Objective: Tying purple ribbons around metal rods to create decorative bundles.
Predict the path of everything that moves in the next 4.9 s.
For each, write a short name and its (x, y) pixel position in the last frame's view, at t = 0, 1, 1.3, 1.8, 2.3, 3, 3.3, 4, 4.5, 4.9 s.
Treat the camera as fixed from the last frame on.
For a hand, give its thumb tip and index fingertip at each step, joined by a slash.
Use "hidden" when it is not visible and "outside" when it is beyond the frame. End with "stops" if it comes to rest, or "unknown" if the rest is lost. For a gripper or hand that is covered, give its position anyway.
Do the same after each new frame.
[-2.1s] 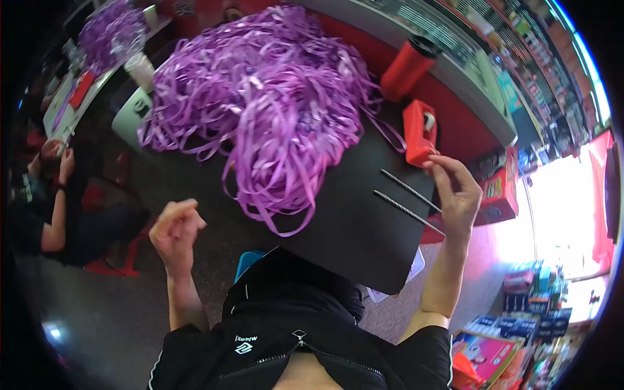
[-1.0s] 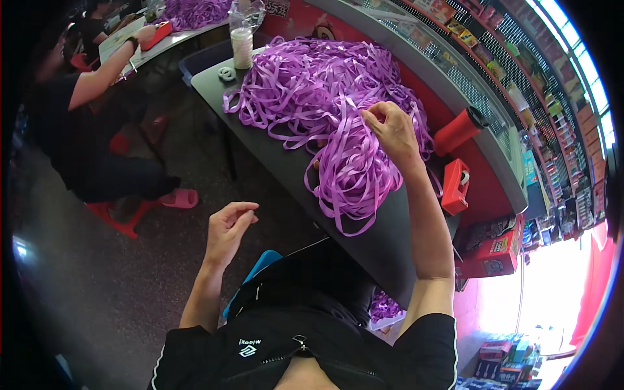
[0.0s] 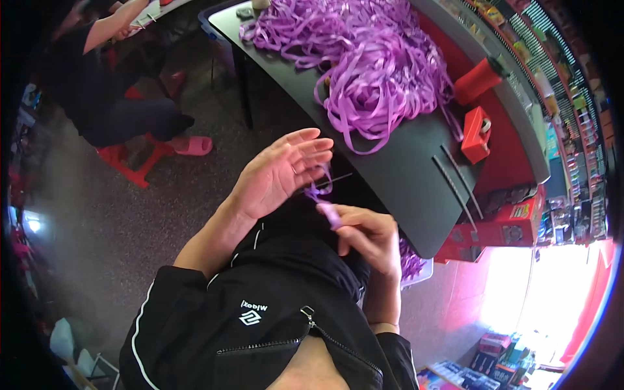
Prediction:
purple ribbon loop: (322, 197) (294, 216) (308, 184) (318, 210) (342, 223) (462, 250) (479, 222) (467, 212) (457, 208) (456, 207)
left hand: (277, 137)/(317, 132) (318, 176)/(325, 179) (312, 177)/(321, 166) (314, 182)/(325, 168) (306, 195)/(317, 183) (352, 236)/(373, 225) (423, 217)/(436, 212) (480, 202)/(479, 197) (475, 202)/(473, 196) (473, 200)/(471, 196)
right hand: (340, 229)/(334, 225) (368, 310)/(375, 284) (337, 311)/(338, 281) (331, 229)/(326, 211) (375, 265)/(372, 236) (482, 250)/(483, 241) (487, 215)/(489, 206) (476, 217)/(476, 215) (468, 209)/(467, 207) (461, 205)/(462, 198)

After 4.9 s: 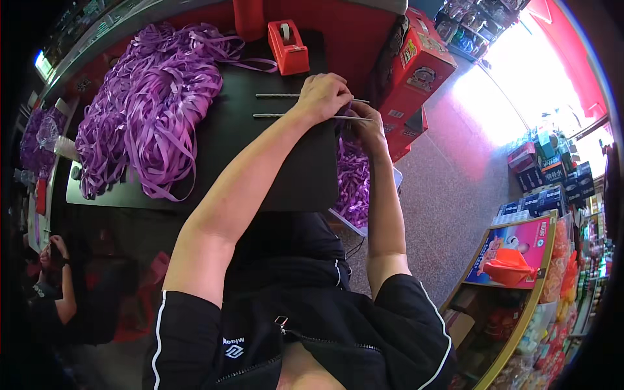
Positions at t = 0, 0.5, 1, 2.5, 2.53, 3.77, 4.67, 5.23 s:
purple ribbon loop: (344, 117) (350, 127) (353, 139) (335, 138) (336, 137) (333, 141) (335, 152) (357, 172)
right hand: (347, 111)/(344, 104) (348, 151)/(348, 148) (357, 173)/(355, 173) (360, 172)/(353, 161) (362, 173)/(355, 163) (330, 171)/(330, 171) (327, 209)/(328, 203) (365, 252)/(370, 249)

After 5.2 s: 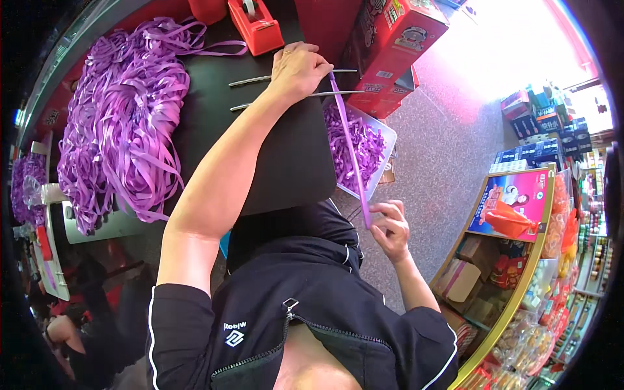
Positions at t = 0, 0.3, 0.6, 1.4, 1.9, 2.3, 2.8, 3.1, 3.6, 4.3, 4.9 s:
purple ribbon loop: (350, 146) (353, 148) (351, 149) (374, 111) (357, 152) (381, 106) (387, 58) (357, 28) (332, 48) (332, 93) (338, 116)
left hand: (328, 67)/(324, 64) (329, 67)/(324, 64) (331, 67)/(327, 66) (333, 69)/(328, 69) (332, 69)/(327, 68) (332, 68)/(327, 67) (334, 69)/(329, 69) (327, 71)/(327, 69) (318, 79)/(325, 71) stops
right hand: (368, 226)/(372, 223) (373, 238)/(377, 232) (369, 230)/(372, 214) (459, 195)/(440, 132) (415, 275)/(399, 242) (514, 184)/(489, 152) (525, 57)/(491, 13) outside outside (318, 79)/(308, 75) (368, 170)/(355, 159)

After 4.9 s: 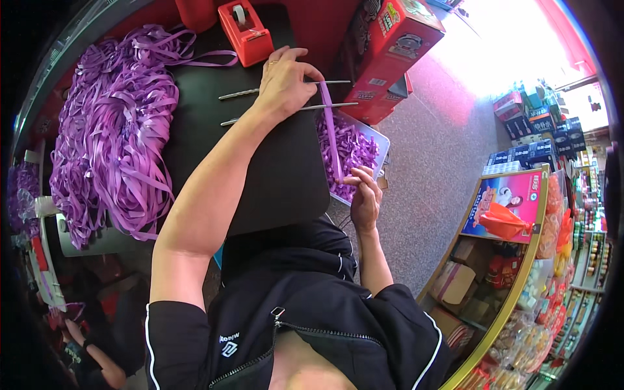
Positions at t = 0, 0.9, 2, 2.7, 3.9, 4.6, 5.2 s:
purple ribbon loop: (331, 129) (337, 116) (325, 84) (327, 99) stops
right hand: (361, 183)/(348, 172) (396, 157)/(380, 126) (346, 52)/(333, 39) (358, 124)/(348, 109) (359, 100)/(348, 101) (282, 12)/(283, 18) (260, 17)/(269, 25)

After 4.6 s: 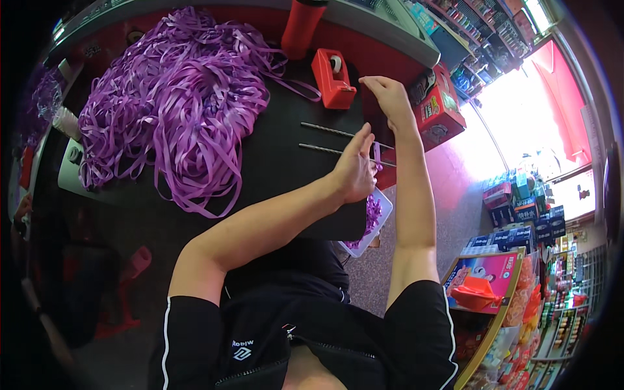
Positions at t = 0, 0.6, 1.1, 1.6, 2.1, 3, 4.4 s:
piece of clear tape: hidden hidden (354, 89) (350, 90) (348, 88) hidden (387, 144)
left hand: (363, 124)/(372, 138) (365, 125)/(376, 137) (366, 126)/(375, 139) (366, 123)/(385, 130) (365, 125)/(384, 130) (360, 123)/(389, 138) (374, 140)/(375, 133)
right hand: (368, 79)/(363, 82) (345, 73)/(348, 81) (362, 82)/(364, 92) (353, 91)/(355, 98) (351, 94)/(348, 101) (350, 101)/(349, 107) (392, 150)/(386, 149)

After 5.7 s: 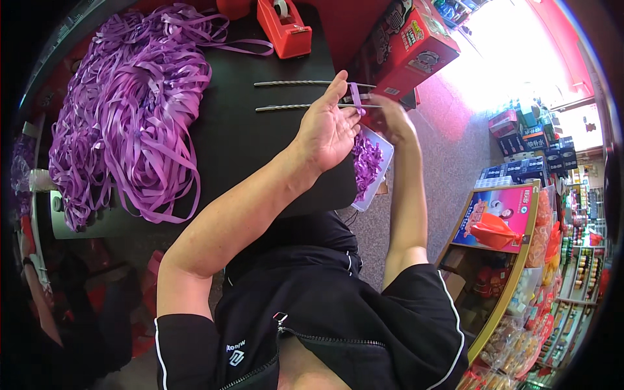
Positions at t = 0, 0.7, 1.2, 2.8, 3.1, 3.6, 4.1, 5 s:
left hand: (341, 80)/(345, 74) (332, 86)/(344, 76) (332, 83)/(345, 75) (327, 80)/(347, 77) (324, 80)/(344, 78) unknown
right hand: (372, 98)/(361, 97) (350, 102)/(336, 101) (357, 93)/(352, 99) (352, 103)/(344, 104) (343, 100)/(338, 100) (350, 104)/(341, 112) (348, 99)/(362, 94) (363, 92)/(366, 92)

